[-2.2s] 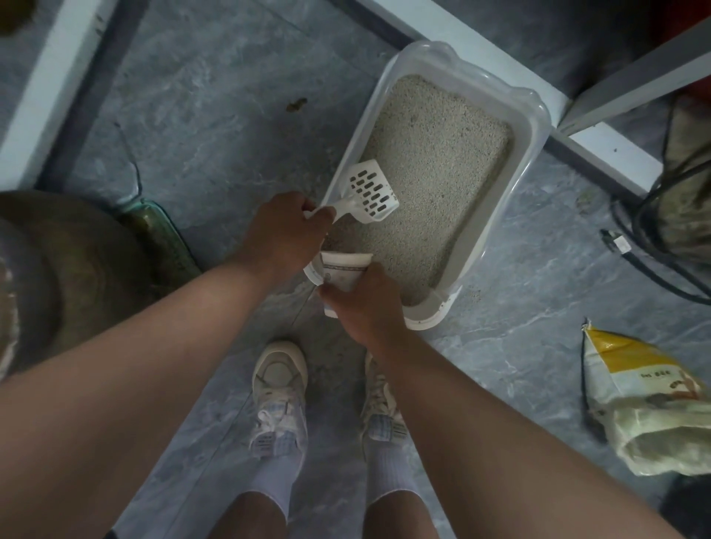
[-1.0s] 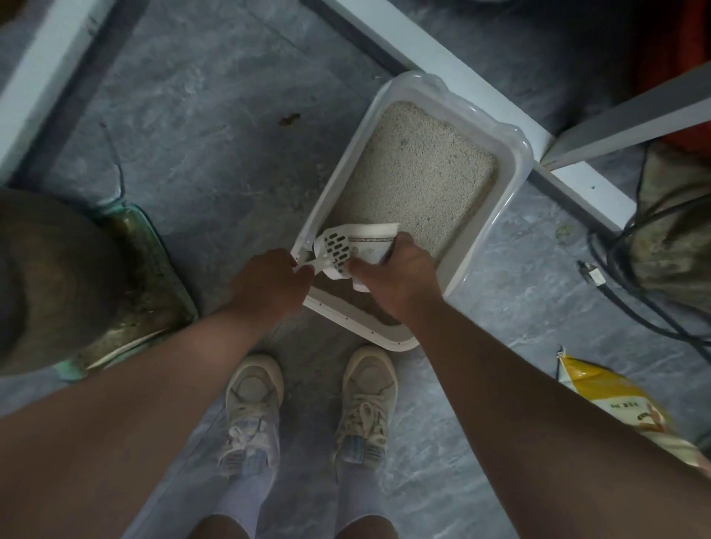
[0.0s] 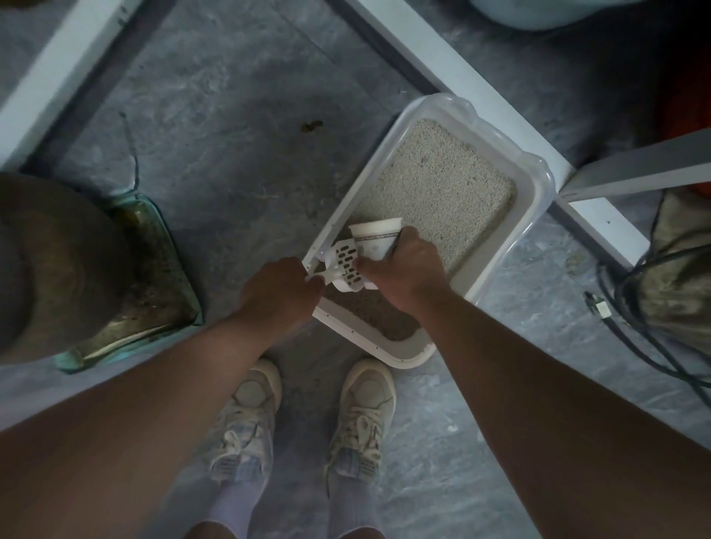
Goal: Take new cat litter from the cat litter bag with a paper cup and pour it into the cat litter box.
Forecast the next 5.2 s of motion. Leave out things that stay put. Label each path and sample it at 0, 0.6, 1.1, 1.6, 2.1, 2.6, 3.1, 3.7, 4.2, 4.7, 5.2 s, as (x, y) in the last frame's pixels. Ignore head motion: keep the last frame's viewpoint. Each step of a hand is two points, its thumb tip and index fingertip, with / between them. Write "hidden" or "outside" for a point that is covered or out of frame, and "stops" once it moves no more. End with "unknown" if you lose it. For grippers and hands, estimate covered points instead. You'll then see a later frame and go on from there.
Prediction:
white paper cup: (375, 243) (421, 212) (434, 219) (395, 238) (401, 253) (439, 273) (405, 294) (385, 332) (387, 366) (495, 470) outside
left hand: (317, 271)/(301, 282) (318, 270)/(302, 279) (316, 273)/(302, 281) (317, 277)/(301, 285) (317, 280)/(301, 287) (318, 278)/(302, 290) (320, 282)/(302, 295) (300, 291)/(277, 299) (289, 314)/(256, 277) (465, 513)/(466, 473) outside
right hand: (357, 256)/(393, 243) (400, 216)/(438, 208) (409, 229)/(449, 217) (374, 261)/(404, 235) (383, 270)/(414, 249) (413, 257)/(435, 283) (389, 284)/(405, 301) (370, 326)/(394, 334) (368, 383)/(399, 378) (483, 518)/(528, 518) outside

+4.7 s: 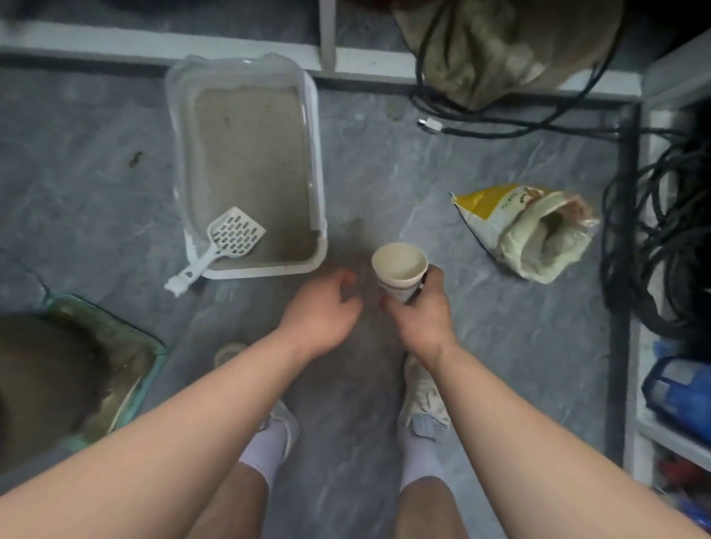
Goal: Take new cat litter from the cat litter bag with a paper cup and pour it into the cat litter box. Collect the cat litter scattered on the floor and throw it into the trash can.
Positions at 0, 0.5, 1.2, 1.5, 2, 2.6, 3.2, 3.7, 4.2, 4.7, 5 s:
white paper cup: (400, 272) (534, 301) (537, 245) (534, 245) (535, 255) stops
left hand: (357, 297)/(353, 278) (475, 338)/(466, 320) (490, 308)/(483, 289) (482, 315)/(474, 298) (428, 340)/(419, 328) (327, 333)/(321, 322) (304, 271)/(294, 273) (323, 263)/(315, 248) (322, 265)/(308, 243) (321, 264)/(308, 240) (323, 263)/(312, 244)
right hand: (380, 295)/(410, 273) (532, 308)/(553, 309) (552, 243)/(569, 254) (545, 257)/(554, 260) (485, 323)/(486, 320) (416, 311)/(415, 311) (386, 277)/(383, 272) (352, 274)/(344, 253) (329, 268)/(319, 246) (317, 269)/(313, 249) (319, 263)/(314, 240)

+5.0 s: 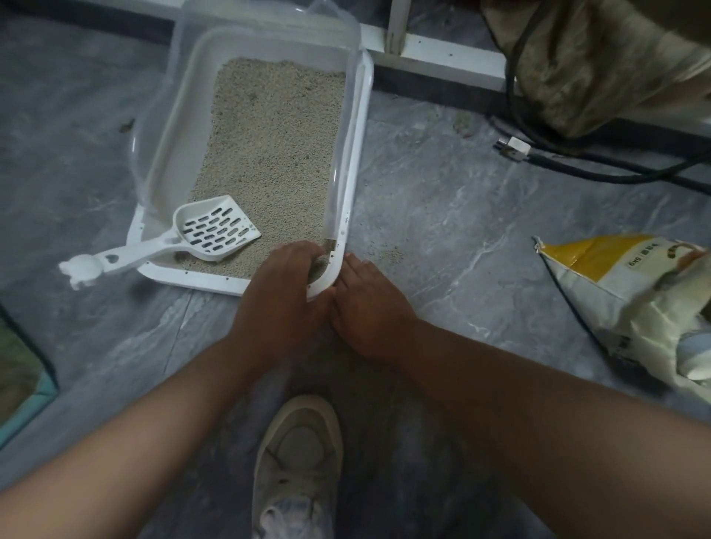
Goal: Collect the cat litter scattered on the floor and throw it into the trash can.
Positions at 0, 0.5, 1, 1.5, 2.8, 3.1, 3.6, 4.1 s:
left hand: (334, 291)/(324, 258) (334, 289)/(322, 254) (336, 286)/(323, 254) (333, 289)/(322, 255) (359, 354)/(367, 313) (349, 327)/(349, 314) (339, 318)/(349, 320) (344, 314)/(354, 315)
right hand: (328, 296)/(329, 264) (339, 290)/(353, 251) (349, 272)/(363, 233) (351, 263)/(361, 256) (393, 323)/(390, 291) (396, 360)/(393, 327) (376, 369)/(374, 335) (382, 341)/(386, 311)

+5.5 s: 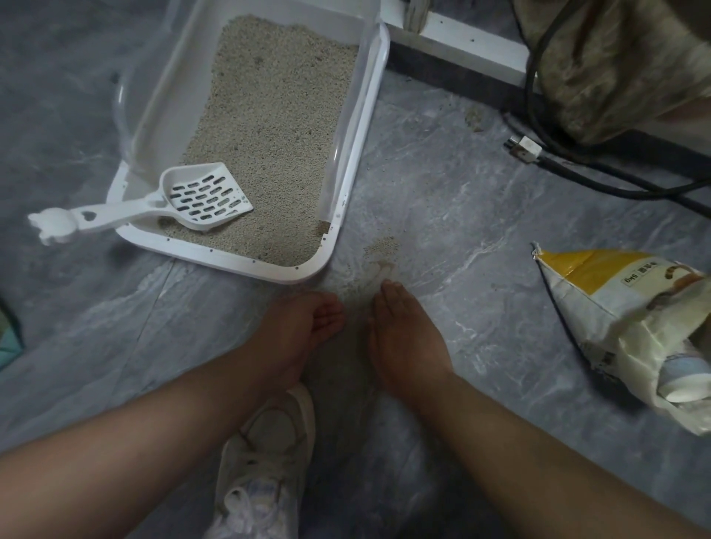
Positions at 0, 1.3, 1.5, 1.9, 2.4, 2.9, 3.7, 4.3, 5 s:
left hand: (331, 299)/(339, 302) (344, 298)/(352, 300) (347, 299)/(354, 301) (346, 299)/(353, 301) (345, 299)/(352, 301) (344, 301)/(356, 303) (335, 298)/(350, 303) (342, 288)/(359, 293) (326, 286)/(358, 299)
right hand: (383, 352)/(390, 324) (393, 280)/(399, 272) (393, 274)/(398, 257) (378, 280)/(378, 257) (373, 280)/(376, 259) (396, 262)/(406, 260) (399, 274)/(388, 270) (363, 293)/(353, 302) (390, 268)/(385, 243)

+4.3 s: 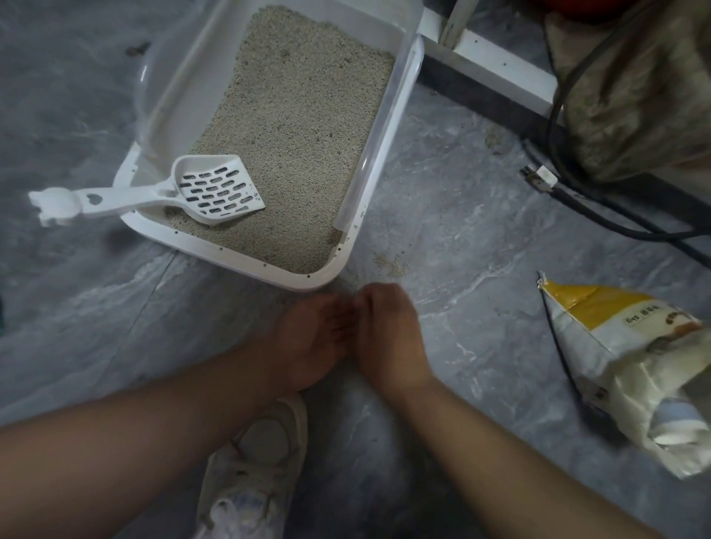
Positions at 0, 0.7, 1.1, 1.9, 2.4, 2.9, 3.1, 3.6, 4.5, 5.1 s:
left hand: (352, 301)/(370, 309) (334, 296)/(365, 312) (329, 296)/(361, 312) (331, 293)/(364, 309) (333, 296)/(365, 312) (334, 292)/(367, 308) (329, 291)/(362, 306) (343, 301)/(366, 312) (335, 301)/(367, 315) (336, 300)/(370, 312)
right hand: (371, 307)/(361, 316) (401, 284)/(397, 258) (388, 287)/(377, 251) (390, 316)/(390, 292) (389, 271)/(403, 259) (396, 272)/(396, 280) (399, 275)/(396, 286) (327, 338)/(334, 336) (401, 310)/(422, 283) (382, 299)/(399, 271)

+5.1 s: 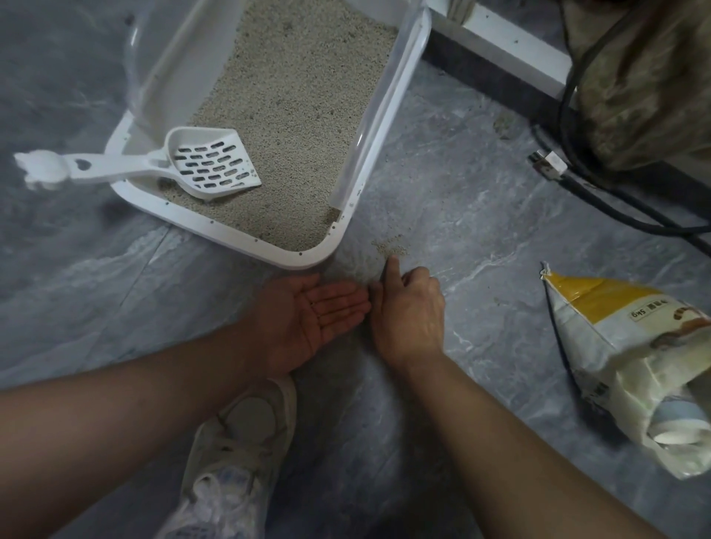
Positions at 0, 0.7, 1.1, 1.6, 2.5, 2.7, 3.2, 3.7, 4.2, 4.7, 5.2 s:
right hand: (378, 283)/(397, 256) (378, 271)/(381, 247) (394, 257)/(413, 229) (389, 250)/(391, 249) (372, 287)/(359, 278) (384, 276)/(373, 237) (398, 273)/(408, 251) (386, 260)/(410, 239) (385, 249)/(386, 258) (350, 296)/(343, 300) (402, 277)/(402, 272)

